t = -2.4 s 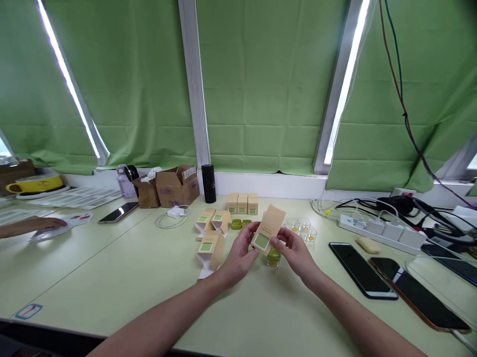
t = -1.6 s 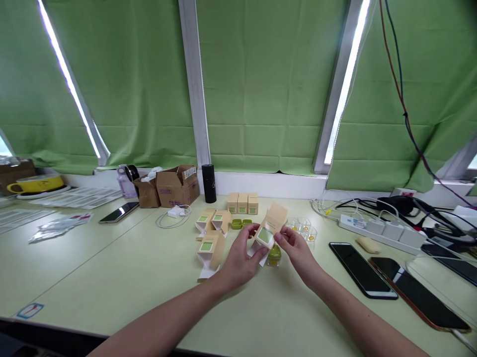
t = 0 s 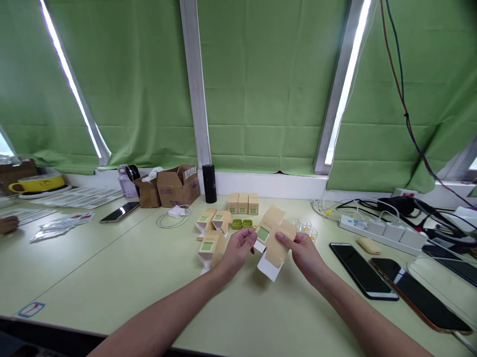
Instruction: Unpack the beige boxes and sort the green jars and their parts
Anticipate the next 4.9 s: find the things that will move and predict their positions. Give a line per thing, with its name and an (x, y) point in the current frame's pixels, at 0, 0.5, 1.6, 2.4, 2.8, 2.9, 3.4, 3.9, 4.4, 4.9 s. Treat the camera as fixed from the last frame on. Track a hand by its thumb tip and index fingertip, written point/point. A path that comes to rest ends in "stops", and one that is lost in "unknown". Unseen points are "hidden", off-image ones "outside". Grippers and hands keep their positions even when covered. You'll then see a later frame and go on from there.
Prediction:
beige cardboard box with green label: (274, 237) (262, 221) (189, 217) (188, 252) (191, 250) (193, 247) stops
green jar lid: (273, 253) (273, 253) (273, 253) (273, 253) (273, 253) (273, 253) (273, 253) (271, 242) (274, 232) (274, 234)
clear jar base: (273, 262) (273, 262) (273, 262) (273, 262) (273, 262) (273, 262) (273, 262) (272, 251) (277, 237) (278, 239)
small gold ring handle: hidden (274, 247) (274, 247) (274, 247) (274, 247) (274, 247) (274, 247) (270, 237) (264, 228) (264, 229)
left hand: (260, 233)/(260, 243) (251, 230)/(249, 233) (180, 217)/(170, 230) (185, 250)/(175, 265) (185, 249)/(175, 261) (183, 245)/(173, 256) (261, 260)/(263, 244) (272, 250)/(268, 241) (263, 227)/(266, 236) (265, 230)/(266, 233)
right hand: (280, 232)/(271, 236) (289, 226)/(277, 231) (284, 227)/(276, 234) (281, 229)/(273, 236) (282, 228)/(273, 236) (282, 228)/(274, 235) (286, 227)/(279, 231) (277, 237)/(275, 237) (283, 232)/(271, 236) (282, 234)/(274, 231)

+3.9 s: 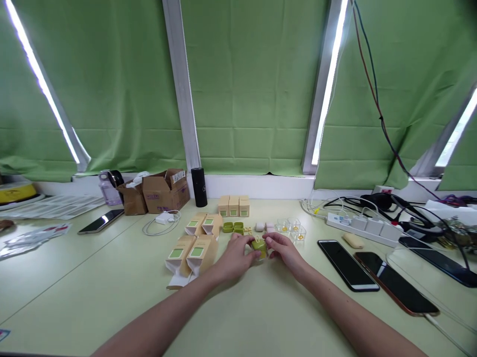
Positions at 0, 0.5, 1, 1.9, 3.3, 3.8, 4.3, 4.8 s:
green jar lid: (259, 245) (261, 235) (260, 237) (258, 242) (242, 231) stops
clear jar base: (261, 254) (265, 240) (265, 242) (264, 242) (264, 235) (295, 227) (292, 235) (291, 237)
small gold ring handle: (259, 240) (252, 231) (252, 232) (250, 239) (234, 229) stops
left hand: (261, 252)/(257, 243) (251, 230)/(255, 238) (253, 233)/(255, 236) (250, 239)/(249, 243) (238, 224)/(236, 231) (240, 226)/(237, 232) stops
right hand: (265, 239)/(263, 239) (270, 234)/(259, 238) (269, 236)/(262, 233) (261, 253)/(265, 229) (269, 243)/(270, 226) (292, 222)/(289, 224) (293, 235)/(289, 239) (293, 233)/(288, 235)

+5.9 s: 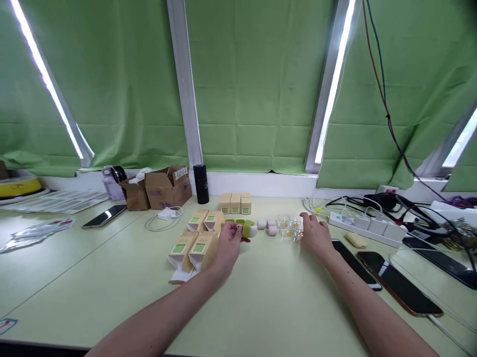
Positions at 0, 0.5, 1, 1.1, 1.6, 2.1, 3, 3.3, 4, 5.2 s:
green jar lid: (246, 230) (250, 233) (254, 241) (255, 237) (262, 238) (259, 236) (258, 238) (257, 239) (257, 238) (255, 230)
white inner jar insert: (253, 231) (257, 234) (260, 239) (262, 236) (268, 237) (263, 233) (265, 238) (264, 239) (263, 239) (278, 224)
small gold ring handle: (239, 227) hidden hidden hidden (254, 240) hidden hidden hidden hidden hidden
left hand: (245, 223)/(241, 229) (251, 234)/(246, 234) (253, 234)/(249, 239) (250, 229)/(250, 239) (249, 228)/(248, 238) (262, 240)/(260, 227) (261, 243)/(260, 231) (261, 240)/(262, 232) (258, 238)/(262, 232) (252, 238)/(251, 222)
right hand: (311, 233)/(302, 218) (280, 232)/(273, 219) (265, 244)/(255, 234) (264, 242)/(259, 231) (270, 233)/(260, 240) (269, 234)/(263, 231) (268, 244)/(262, 232) (267, 244)/(260, 233) (264, 244)/(257, 231) (283, 223)/(275, 223)

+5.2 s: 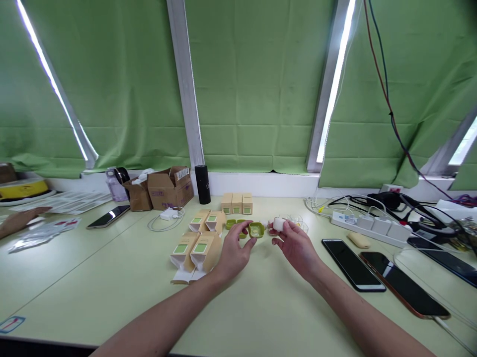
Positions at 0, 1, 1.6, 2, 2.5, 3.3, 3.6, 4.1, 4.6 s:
green jar lid: (256, 230) (247, 222) (247, 222) (247, 222) (252, 226) (262, 232) stops
white inner jar insert: (279, 224) (263, 229) (262, 230) (263, 231) (263, 231) hidden hidden hidden hidden
small gold ring handle: hidden hidden hidden hidden hidden (265, 233) (258, 231) (254, 232) (255, 234)
left hand: (253, 238)/(252, 222) (246, 230)/(242, 217) (246, 230)/(242, 217) (246, 230)/(242, 217) (252, 235)/(248, 220) (257, 231)/(261, 232) (255, 233)/(254, 225) (255, 237)/(257, 231) (256, 236)/(256, 232)
right hand: (284, 223)/(276, 223) (270, 231)/(261, 225) (270, 233)/(261, 229) (275, 231)/(269, 220) (265, 241)/(263, 225) (263, 240)/(266, 226) (263, 241)/(265, 227) (263, 242)/(262, 228) (263, 242)/(260, 227)

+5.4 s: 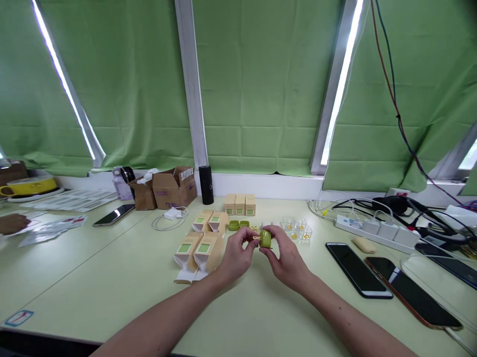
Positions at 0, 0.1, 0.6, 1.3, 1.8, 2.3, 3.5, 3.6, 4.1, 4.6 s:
left hand: (259, 239)/(257, 240) (259, 240)/(257, 241) (260, 241)/(258, 242) (263, 243)/(260, 239) (264, 239)/(263, 227) (263, 246)/(260, 228) (263, 249)/(268, 234) (263, 249)/(268, 233) (262, 246)/(266, 231) (260, 244)/(265, 230)

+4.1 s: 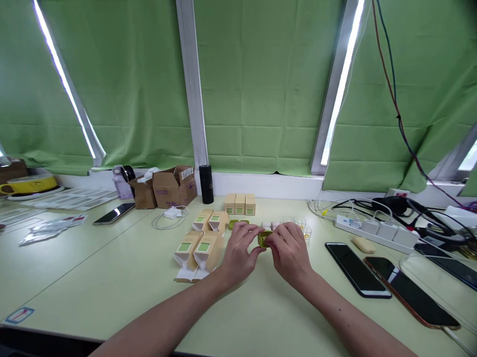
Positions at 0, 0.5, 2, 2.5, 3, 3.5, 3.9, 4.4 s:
green jar lid: (264, 239) (263, 238) (242, 219) (239, 218) (239, 218) (246, 222) (247, 222) (243, 213)
left hand: (262, 245)/(266, 230) (260, 243)/(265, 229) (243, 225)/(239, 213) (241, 222)/(235, 212) (242, 222)/(236, 212) (245, 220)/(242, 227) (241, 225)/(244, 227) (240, 215)/(239, 220)
right hand: (274, 239)/(268, 245) (273, 238)/(268, 244) (271, 231)/(267, 236) (256, 231)/(253, 234) (257, 233)/(254, 231) (261, 257)/(262, 256) stops

